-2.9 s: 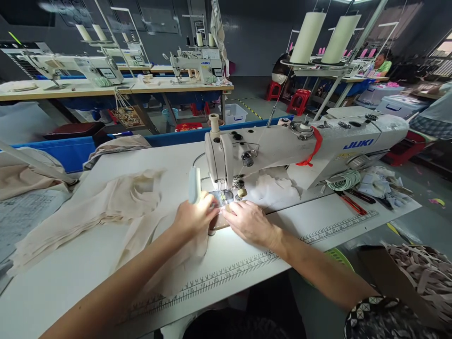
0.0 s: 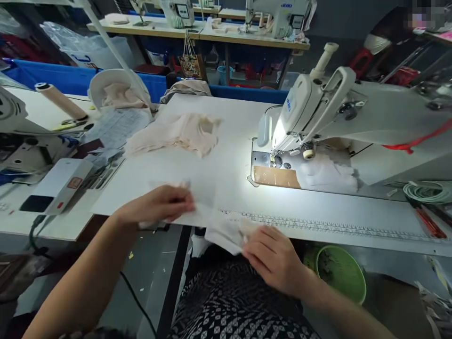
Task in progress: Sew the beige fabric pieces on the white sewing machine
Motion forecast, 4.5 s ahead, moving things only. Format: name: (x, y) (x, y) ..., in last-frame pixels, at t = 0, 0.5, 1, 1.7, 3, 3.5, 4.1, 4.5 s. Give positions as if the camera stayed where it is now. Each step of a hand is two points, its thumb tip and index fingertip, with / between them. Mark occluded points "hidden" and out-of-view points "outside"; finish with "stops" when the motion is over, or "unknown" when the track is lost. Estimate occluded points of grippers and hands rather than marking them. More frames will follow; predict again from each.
sheer beige fabric panel: (219, 226) (229, 241) hidden hidden hidden hidden hidden hidden
small beige fabric piece: hidden hidden (324, 174) (328, 168) (234, 169) (224, 187) (219, 189) (231, 185)
left hand: (197, 208)/(186, 217) (198, 240)/(192, 245) unknown
right hand: (246, 249)/(245, 252) (248, 232)/(251, 236) (339, 183)/(333, 184) (332, 177)/(329, 180) (284, 186)/(274, 177) (267, 173)/(262, 168) (270, 181)/(269, 182) (271, 181)/(268, 180)

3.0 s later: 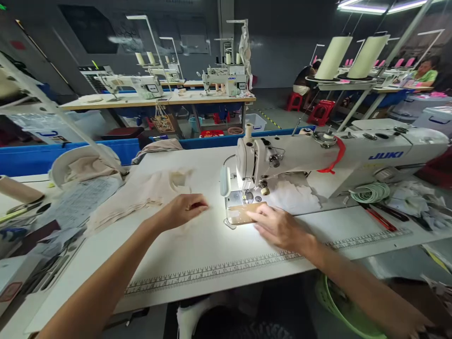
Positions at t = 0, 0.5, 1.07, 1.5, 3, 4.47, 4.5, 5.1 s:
small beige fabric piece: (208, 218) (201, 241) (196, 245) (209, 236) (240, 223) (238, 205) (238, 205) (235, 211)
left hand: (206, 207)/(204, 212) (224, 219)/(221, 225) (222, 213)/(215, 221) (240, 210)/(234, 214) (240, 214)/(244, 213) (244, 212)/(246, 208) (244, 212)/(246, 208) (236, 205)/(238, 201)
right hand: (258, 222)/(248, 215) (241, 213)/(237, 207) (246, 219)/(246, 220) (247, 220)/(244, 218) (249, 222)/(249, 224) (258, 191)/(258, 197) (258, 191)/(259, 196) (260, 194)/(261, 203)

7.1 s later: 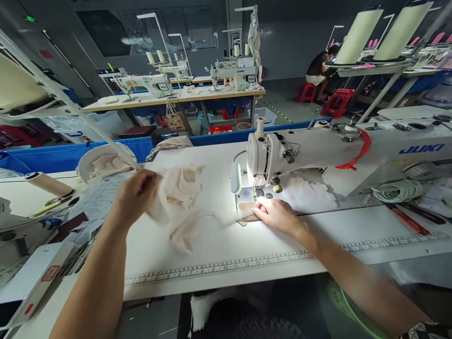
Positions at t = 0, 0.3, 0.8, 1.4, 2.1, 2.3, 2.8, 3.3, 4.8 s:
small beige fabric piece: (192, 230) (246, 214) (190, 241) (189, 222) (189, 219) (188, 219) (186, 225) (186, 223) (185, 219)
sheer beige fabric panel: (164, 200) (211, 252) (210, 244) (211, 243) (214, 242) (213, 243) (206, 229) (205, 222) (204, 214)
left hand: (163, 180)/(162, 183) (228, 216)/(225, 222) (231, 201)/(227, 205) (242, 201)/(235, 210) (252, 202)/(244, 206) (251, 202)/(244, 206) (250, 215)/(256, 210) (252, 208)/(255, 203) (248, 202)/(253, 200)
right hand: (255, 208)/(259, 213) (264, 214)/(254, 209) (260, 205)/(262, 211) (258, 215)/(256, 217) (263, 212)/(258, 212) (262, 211)/(256, 209) (260, 214)/(254, 210) (270, 201)/(263, 200) (268, 192)/(271, 203)

